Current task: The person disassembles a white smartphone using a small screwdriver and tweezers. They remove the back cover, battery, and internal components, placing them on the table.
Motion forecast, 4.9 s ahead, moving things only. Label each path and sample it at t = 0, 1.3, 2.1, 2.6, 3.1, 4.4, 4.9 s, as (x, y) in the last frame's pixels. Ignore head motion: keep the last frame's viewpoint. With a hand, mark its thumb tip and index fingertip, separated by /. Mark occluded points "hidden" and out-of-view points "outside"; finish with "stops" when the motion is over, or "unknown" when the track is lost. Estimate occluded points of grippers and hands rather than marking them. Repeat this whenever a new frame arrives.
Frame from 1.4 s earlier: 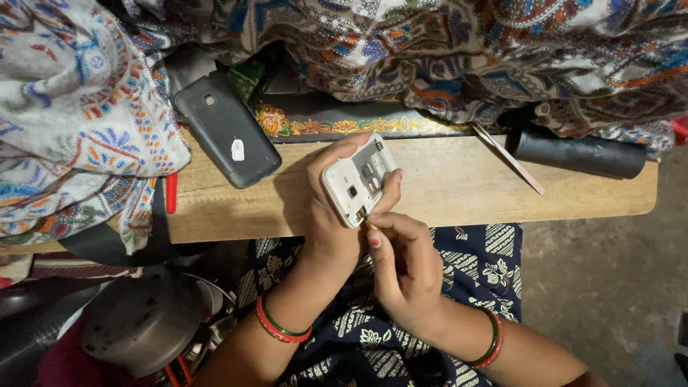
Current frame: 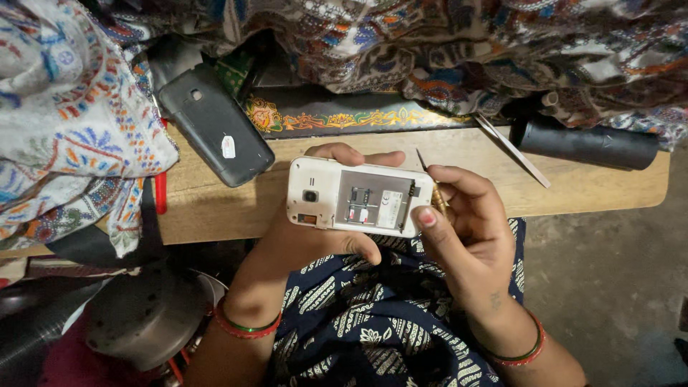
white smartphone: (360, 198) (374, 184) (371, 180) (356, 172) (370, 187) (384, 193) (383, 193)
small gold screwdriver: (437, 197) (443, 180) (443, 181) (442, 179) (446, 176) (472, 162) (472, 197)
left hand: (374, 259)/(360, 169) (399, 222)/(376, 130) (386, 214)/(373, 139) (371, 210)/(348, 139) (380, 221)/(367, 166) (380, 200)/(376, 182) (374, 190)/(364, 160)
right hand: (427, 211)/(436, 172) (434, 191)/(443, 158) (433, 195)/(440, 159) (433, 193)/(439, 156) (438, 187)/(440, 153) (463, 193)/(461, 132) (434, 209)/(453, 182)

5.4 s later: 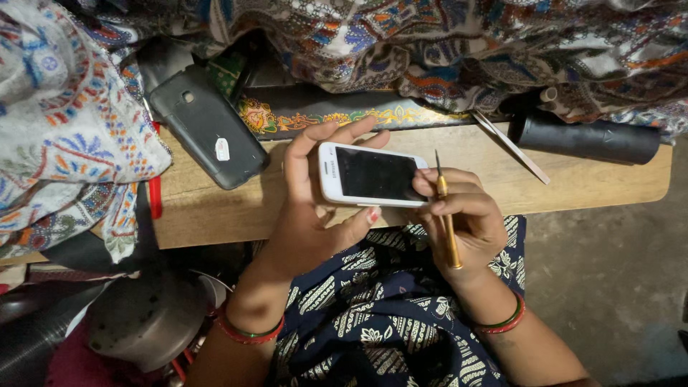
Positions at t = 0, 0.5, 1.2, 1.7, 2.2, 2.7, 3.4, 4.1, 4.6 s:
white smartphone: (374, 175) (377, 176) (380, 174) (403, 168) (403, 161) (391, 163) (383, 146) (401, 161) (404, 159)
small gold screwdriver: (447, 217) (447, 211) (442, 206) (443, 199) (437, 184) (427, 188) (446, 151) hidden hidden
left hand: (374, 211)/(332, 131) (355, 213)/(334, 125) (349, 207)/(347, 125) (356, 198)/(367, 130) (366, 204)/(366, 138) (352, 196)/(355, 143) (350, 189)/(343, 133) (355, 207)/(356, 150) (357, 206)/(359, 153)
right hand: (419, 207)/(437, 201) (416, 202)/(439, 197) (416, 194)/(434, 193) (438, 184)/(442, 193) (437, 176)/(434, 176) (427, 174)/(422, 176) (458, 157)/(442, 128) (445, 128)/(432, 109) (444, 119)/(433, 104)

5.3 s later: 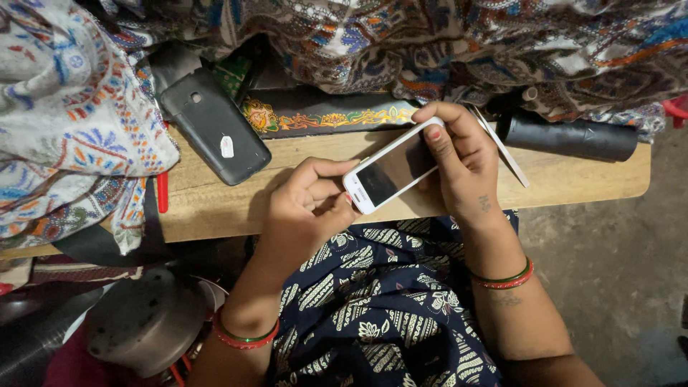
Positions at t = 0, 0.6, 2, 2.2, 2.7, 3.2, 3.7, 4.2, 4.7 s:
white smartphone: (394, 166) (399, 164) (412, 105) (418, 104) (417, 110) (409, 116) (405, 118) (397, 124) (393, 131)
left hand: (350, 203)/(352, 172) (355, 208)/(359, 185) (388, 177)/(381, 159) (382, 169)/(387, 153) (378, 168)/(383, 161) (385, 180)/(388, 170) (388, 174)/(381, 124) (378, 166)/(381, 142) (369, 155)/(361, 108)
right hand: (434, 129)/(422, 118) (427, 131)/(420, 102) (429, 57)/(445, 101) (434, 57)/(445, 90) (430, 63)/(417, 61) (414, 75)/(406, 81) (410, 74)/(397, 80) (399, 82)/(387, 86) (407, 82)/(386, 97)

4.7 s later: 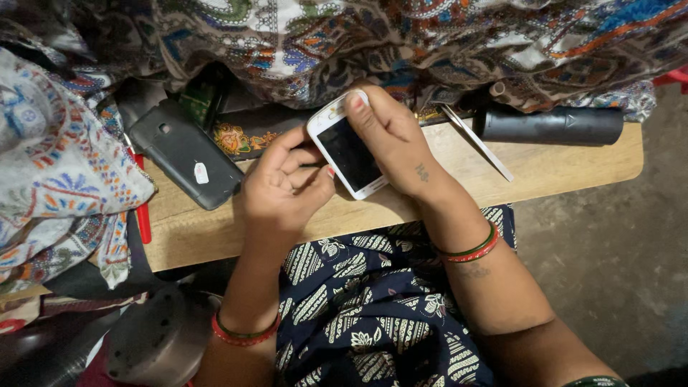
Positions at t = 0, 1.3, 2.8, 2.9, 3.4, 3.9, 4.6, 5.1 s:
white smartphone: (350, 147) (349, 154) (355, 171) (352, 165) (360, 173) (352, 147) (356, 166) (358, 168)
left hand: (331, 173)/(318, 129) (314, 162)/(311, 123) (313, 162)/(321, 138) (312, 161)/(318, 137) (315, 163)/(328, 142) (299, 151)/(298, 109) (308, 179)/(318, 136) (308, 184)/(319, 147)
right hand: (351, 101)/(340, 115) (345, 106)/(346, 119) (358, 103)/(365, 144) (361, 100)/(363, 138) (358, 95)/(378, 142) (360, 137)/(351, 128) (358, 155)/(349, 153) (349, 166)/(331, 147)

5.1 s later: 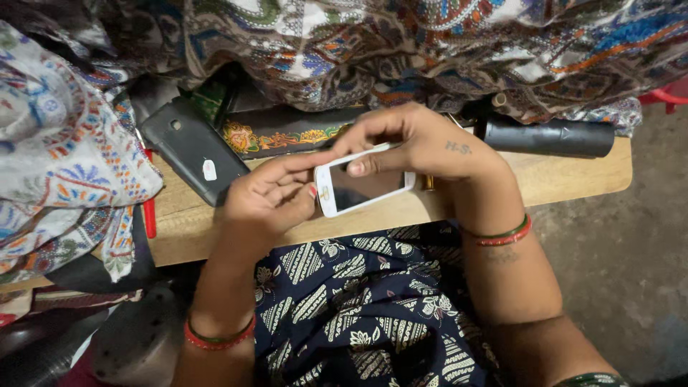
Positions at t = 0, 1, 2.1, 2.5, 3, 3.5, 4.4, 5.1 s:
white smartphone: (365, 180) (377, 168) (370, 182) (361, 172) (359, 175) (352, 165) (341, 157) (324, 165)
left hand: (316, 192)/(328, 158) (348, 196)/(354, 159) (348, 187)/(340, 126) (331, 174)/(329, 131) (327, 169)/(335, 149) (316, 159)/(326, 142) (306, 152)/(315, 139) (325, 167)/(311, 108)
right hand: (358, 177)/(340, 158) (411, 110)/(385, 120) (379, 117)/(367, 140) (373, 132)/(359, 139) (363, 136)/(352, 137) (362, 153)/(353, 139) (358, 154)/(372, 107) (348, 208)/(348, 144)

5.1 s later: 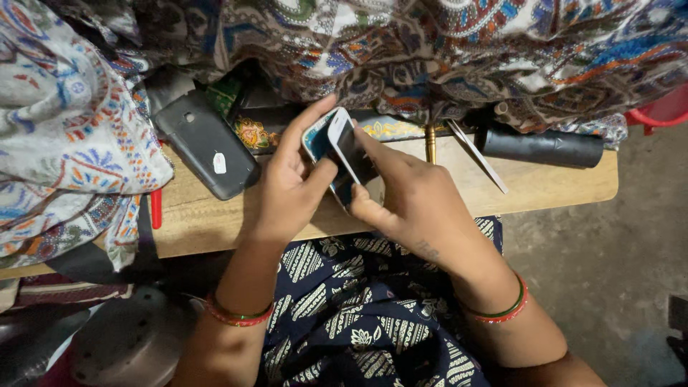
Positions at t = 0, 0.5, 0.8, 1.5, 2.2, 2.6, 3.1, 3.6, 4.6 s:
white smartphone: (339, 156) (354, 149) (353, 154) (347, 162) (347, 163) (346, 163) (348, 160) stops
left hand: (340, 158)/(329, 99) (350, 163)/(328, 104) (360, 178)/(327, 99) (333, 168)/(323, 108) (335, 175)/(325, 106) (353, 183)/(323, 105) (356, 183)/(323, 106) (356, 180)/(319, 108) (314, 147)/(325, 116)
right hand: (361, 199)/(365, 136) (397, 148)/(393, 124) (388, 165)/(387, 134) (398, 154)/(400, 126) (402, 156)/(405, 128) (382, 172)/(383, 142) (385, 171)/(391, 141) (387, 167)/(391, 138) (408, 157)/(400, 130)

